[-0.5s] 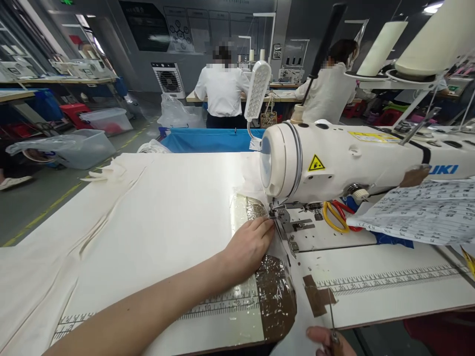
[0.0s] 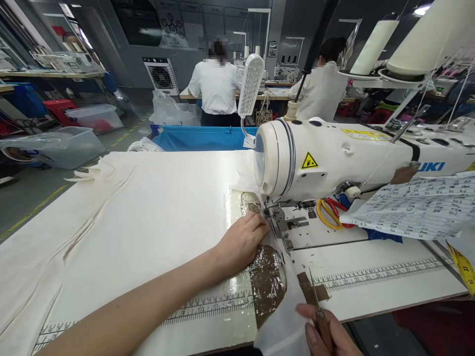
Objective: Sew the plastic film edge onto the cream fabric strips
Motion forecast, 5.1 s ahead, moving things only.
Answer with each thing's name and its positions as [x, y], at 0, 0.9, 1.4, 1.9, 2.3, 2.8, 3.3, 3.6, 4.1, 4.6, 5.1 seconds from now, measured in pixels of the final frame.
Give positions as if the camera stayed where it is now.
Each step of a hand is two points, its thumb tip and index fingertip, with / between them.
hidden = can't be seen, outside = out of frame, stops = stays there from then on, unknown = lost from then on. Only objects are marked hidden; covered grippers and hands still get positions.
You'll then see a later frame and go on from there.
sheer white fabric piece: [286, 309] [277, 289] [270, 281] [264, 280] [269, 261] [265, 260] [265, 260] [265, 259] [264, 255] stops
wooden-handled awl: hidden [301, 272] [293, 273] [289, 259] [285, 249] [283, 247] [281, 246] [281, 248] [279, 244] stops
left hand: [260, 231]/[273, 229] [261, 235]/[272, 233] [262, 233]/[268, 226] [263, 221]/[265, 224] [265, 218]/[263, 225] [265, 217]/[264, 224] [264, 218]/[263, 225] [256, 222]/[264, 223] [257, 219]/[262, 223] [261, 223]/[264, 221] [255, 221]/[259, 222]

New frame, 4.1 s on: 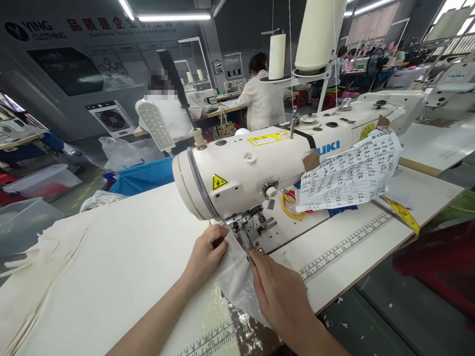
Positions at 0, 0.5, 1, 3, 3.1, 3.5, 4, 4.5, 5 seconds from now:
sheer white fabric piece: [237, 275] [238, 279] [237, 276] [258, 315] [259, 314] [258, 309] [253, 292] [240, 280] [246, 277]
wooden-handled awl: [249, 257] [249, 260] [248, 258] hidden hidden [274, 310] [266, 298] [260, 284] [270, 293]
left hand: [223, 240]/[231, 241] [229, 241]/[233, 238] [224, 242]/[228, 241] [239, 268]/[242, 241] [240, 269]/[243, 242] [243, 277]/[246, 246] [241, 273]/[246, 246] [227, 257]/[238, 237] [244, 269]/[246, 246]

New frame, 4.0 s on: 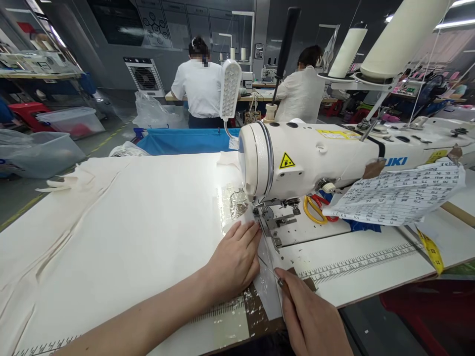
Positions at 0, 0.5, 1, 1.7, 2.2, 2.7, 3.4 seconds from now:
sheer white fabric piece: [267, 274] [256, 260] [262, 259] [242, 214] [241, 211] [240, 206] [238, 203]
wooden-handled awl: [281, 283] [277, 269] [286, 280] [312, 277] [312, 277] [301, 270] hidden
left hand: [258, 255]/[265, 232] [246, 236]/[258, 222] [260, 252]/[264, 232] [264, 256]/[265, 235] [263, 259]/[265, 235] [262, 252]/[263, 229] [255, 240]/[261, 228]
right hand: [287, 294]/[273, 271] [279, 279]/[267, 260] [286, 289]/[275, 268] [301, 280]/[295, 269] [301, 281]/[295, 268] [301, 277]/[299, 261] [263, 262]/[256, 251]

